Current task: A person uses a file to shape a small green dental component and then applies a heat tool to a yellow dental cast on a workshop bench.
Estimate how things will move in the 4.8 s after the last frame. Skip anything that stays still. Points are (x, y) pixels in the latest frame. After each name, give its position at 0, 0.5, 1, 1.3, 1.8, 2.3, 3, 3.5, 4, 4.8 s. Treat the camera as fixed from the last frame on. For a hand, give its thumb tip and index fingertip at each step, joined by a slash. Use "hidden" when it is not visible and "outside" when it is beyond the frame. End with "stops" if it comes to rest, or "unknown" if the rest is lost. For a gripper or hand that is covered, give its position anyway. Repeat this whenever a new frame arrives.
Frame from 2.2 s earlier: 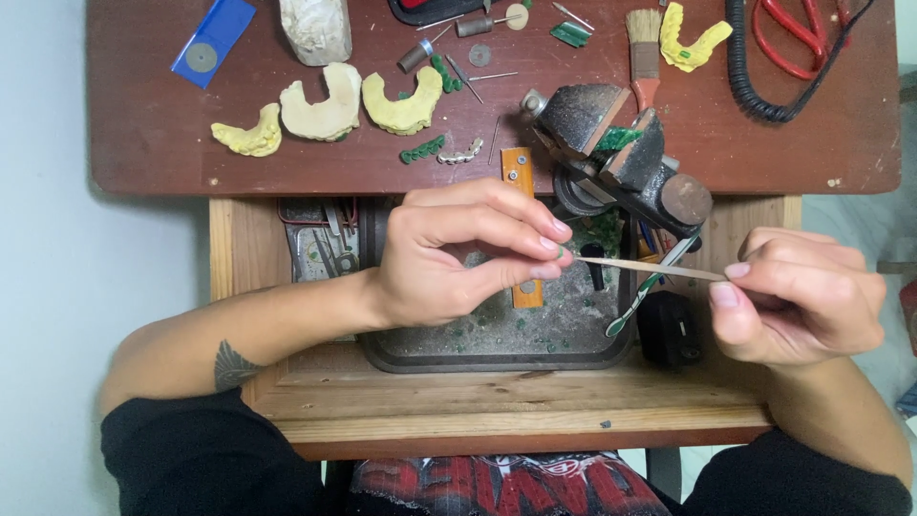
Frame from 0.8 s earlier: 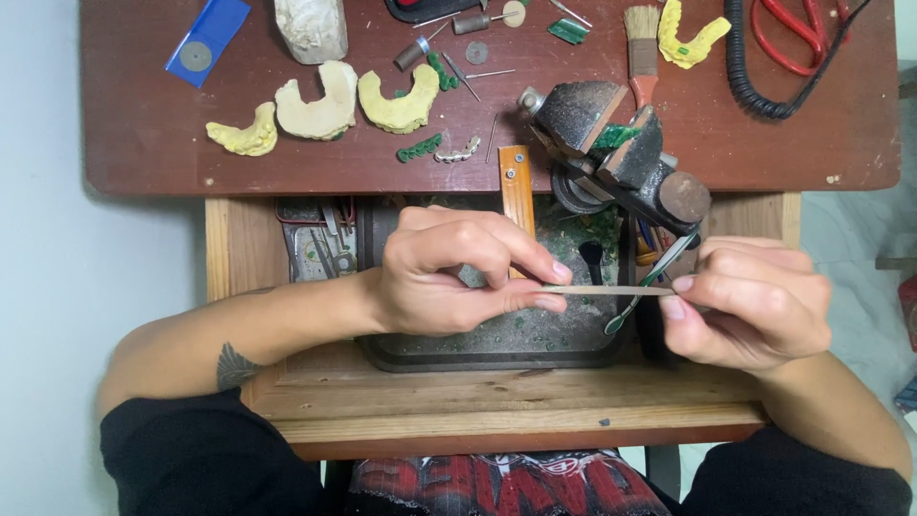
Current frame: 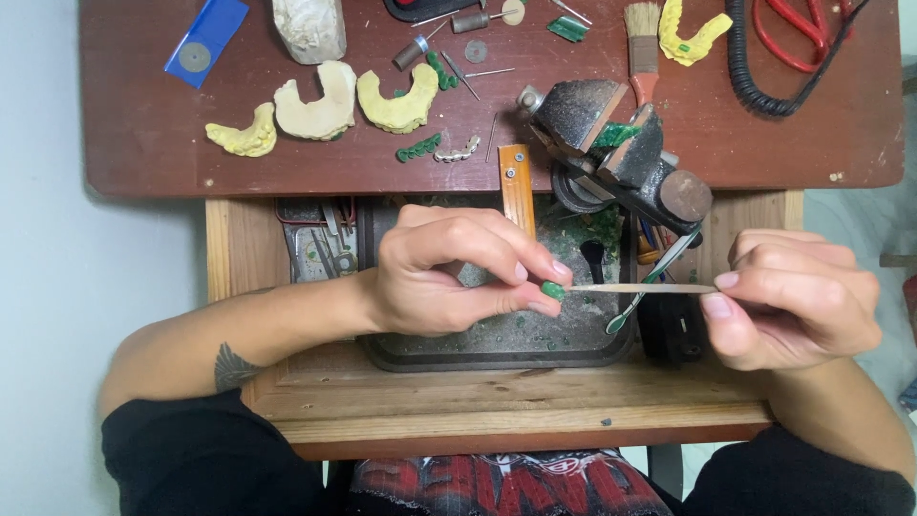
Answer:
thin metal needle file: (668, 288) (644, 297) (624, 298) (624, 299) (620, 286) (646, 262) (617, 271) (622, 251) (679, 248) (730, 234)
small green wax tooth piece: (552, 290) (547, 291) (548, 291) (546, 290) (547, 273) (548, 257) (556, 262) (553, 244) (551, 258) (542, 265)
left hand: (553, 311)/(525, 282) (545, 308)/(521, 292) (554, 323)/(522, 296) (550, 317)/(522, 298) (550, 315)/(524, 281) (549, 275)/(543, 251) (556, 285)/(541, 220) (548, 272)/(542, 243) (551, 284)/(537, 261) (549, 289)/(530, 263)
right hand: (715, 289)/(736, 278) (689, 299)/(714, 289) (662, 301)/(684, 289) (660, 301)/(689, 289) (664, 288)/(675, 279) (699, 264)/(710, 255) (693, 274)/(715, 263) (694, 255)/(714, 247) (734, 255)/(757, 248) (786, 251)/(796, 250)

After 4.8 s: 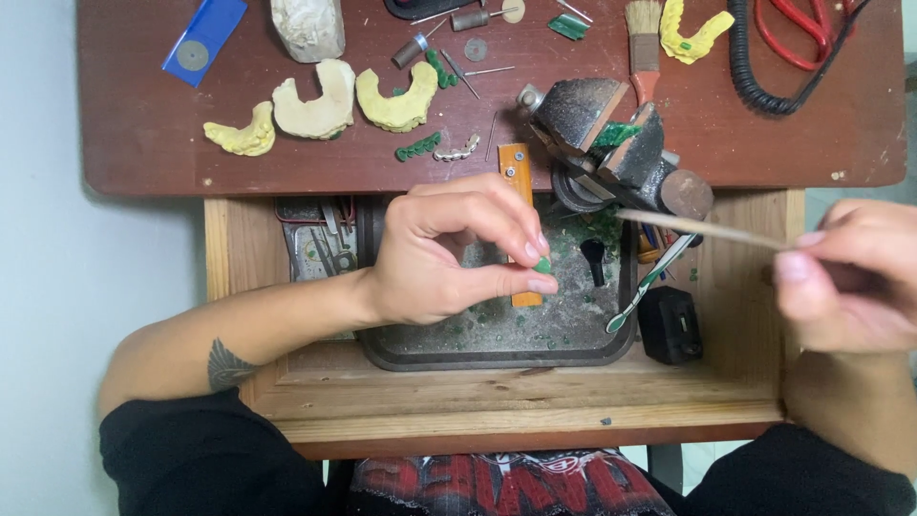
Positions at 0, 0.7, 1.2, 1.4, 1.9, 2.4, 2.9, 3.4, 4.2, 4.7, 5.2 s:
thin metal needle file: (734, 235) (725, 117) (717, 125) stops
small green wax tooth piece: (543, 265) (558, 242) (556, 238) (555, 238) (553, 239) (550, 240) (569, 322) (568, 305) (560, 317) (575, 321) (571, 322)
yellow dental cast with green wax spot: (688, 47) (688, 47) (688, 47) (688, 47) (688, 47) (710, 157) (595, 315) (592, 304) (575, 310) (576, 324) (599, 324)
left hand: (550, 289)/(531, 263) (554, 257)/(551, 247) (553, 253)/(551, 236) (552, 247)/(562, 222) (550, 243)/(553, 229) (552, 259)/(540, 241) (566, 345)/(564, 322) (569, 326)/(576, 290) (556, 335)/(567, 298) (566, 401)/(571, 304) (555, 331)/(571, 302)
right hand: (788, 251)/(798, 250) (734, 131)/(741, 133) (874, 142)/(891, 154) (838, 144)/(859, 153) (711, 70)/(708, 15) (756, 182)/(740, 150) (623, 318)/(594, 301) (633, 303)/(594, 283) (593, 318)/(565, 279) (597, 323)/(563, 281) (604, 348)/(605, 294)

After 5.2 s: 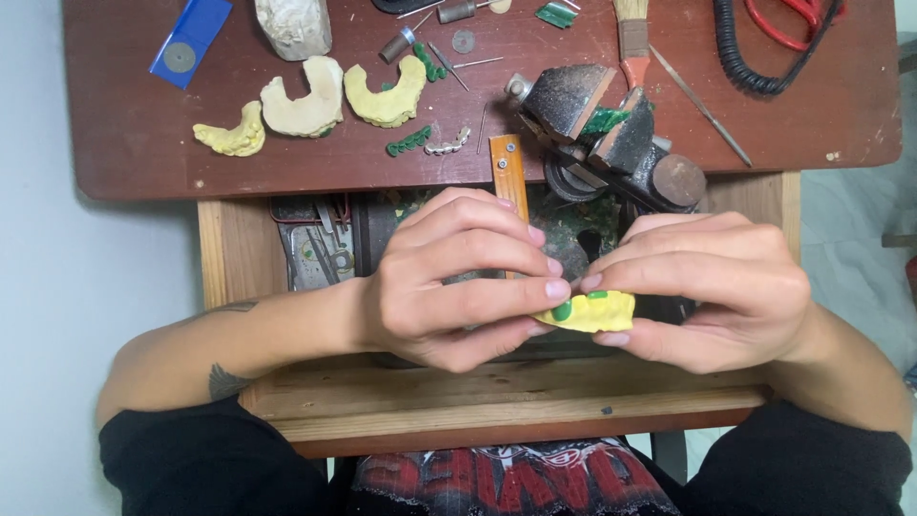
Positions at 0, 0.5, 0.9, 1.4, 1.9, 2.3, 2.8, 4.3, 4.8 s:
small green wax tooth piece: (562, 310) (555, 312) (554, 308) (553, 312) (552, 315) (557, 300) (562, 282) (557, 258) (546, 246)
yellow dental cast with green wax spot: (590, 311) (588, 325) (581, 324) (583, 317) (581, 315) (548, 313) (552, 326) (510, 270) (493, 251)
left hand: (546, 320)/(559, 290) (542, 316)/(557, 292) (506, 305)/(555, 292) (530, 310)/(549, 305) (524, 306)/(547, 301) (516, 307)/(535, 287) (505, 306)/(545, 286) (532, 285)/(539, 241) (524, 277)/(533, 217)
right hand: (596, 335)/(596, 281) (594, 339)/(594, 295) (598, 338)/(596, 301) (628, 322)/(597, 317) (623, 329)/(591, 316) (520, 352)/(568, 334) (559, 374)/(569, 322) (811, 225)/(805, 217) (784, 259)/(780, 253)

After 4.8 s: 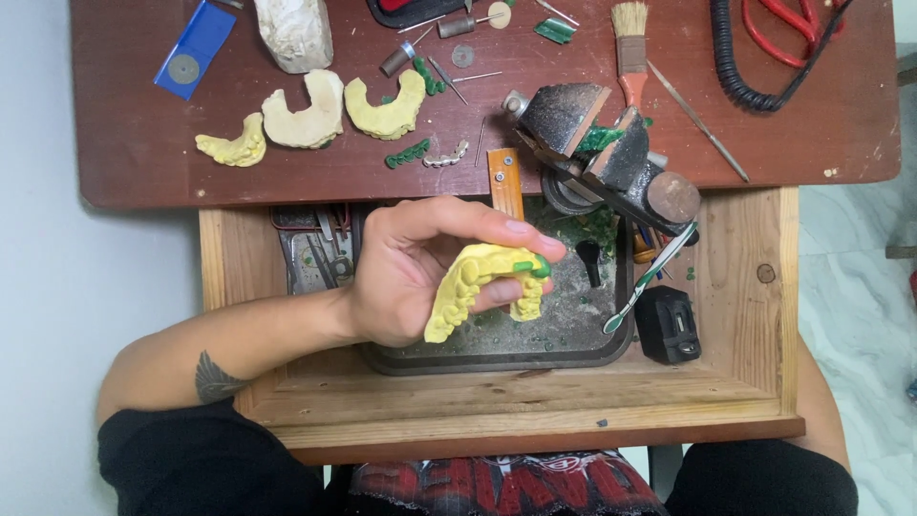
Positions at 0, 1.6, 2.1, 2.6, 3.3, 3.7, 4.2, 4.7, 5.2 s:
small green wax tooth piece: (542, 267) (548, 286) (548, 204) (553, 192) (556, 202) stops
yellow dental cast with green wax spot: (487, 274) (500, 307) (505, 221) (507, 205) (506, 211) (505, 212) (509, 207) (514, 218) (517, 218)
green and blue soldering iron: hidden hidden (792, 184) (777, 197) (777, 203) (751, 237) (737, 245) stops
left hand: (519, 297)/(529, 238) (525, 300)/(526, 273) (523, 227)/(531, 191) (526, 225)/(537, 172) (532, 230)/(542, 185) (531, 232)/(547, 185) (536, 229)/(546, 185) (536, 244)/(536, 188) (539, 247)/(532, 191)

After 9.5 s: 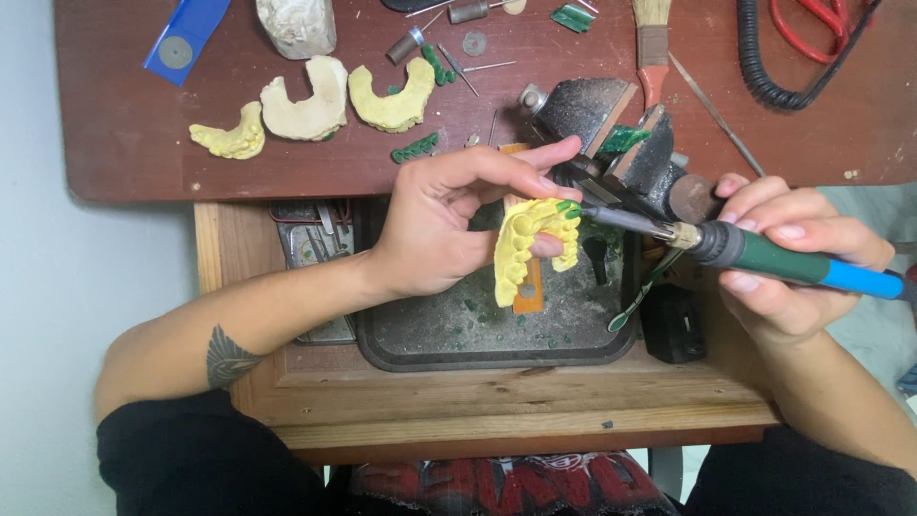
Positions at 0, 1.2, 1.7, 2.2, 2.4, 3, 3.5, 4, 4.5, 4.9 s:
small green wax tooth piece: (573, 211) (569, 216) (567, 217) (558, 227) (558, 233) (558, 236) (557, 238) (558, 238) (547, 179) (529, 100)
yellow dental cast with green wax spot: (532, 224) (518, 219) (516, 221) (511, 231) (510, 237) (510, 242) (509, 242) (509, 243) (497, 187) (485, 95)
green and blue soldering iron: (755, 251) (750, 255) (752, 253) (747, 264) (743, 265) (736, 265) (737, 265) (737, 264) (784, 232) (783, 223)
left hand: (554, 259)/(550, 197) (539, 239)/(560, 187) (540, 237)/(559, 188) (532, 219)/(547, 209) (529, 229)/(549, 212) (531, 231)/(547, 218) (531, 233)/(547, 220) (531, 234)/(548, 222) (517, 200)/(534, 150) (498, 120)/(510, 62)
right hand: (727, 277)/(777, 240) (730, 281)/(774, 243) (732, 280)/(772, 242) (731, 289)/(769, 248) (729, 288)/(763, 248) (723, 290)/(757, 248) (721, 290)/(757, 248) (723, 289)/(757, 249) (772, 257)/(819, 220) (777, 242)/(822, 215)

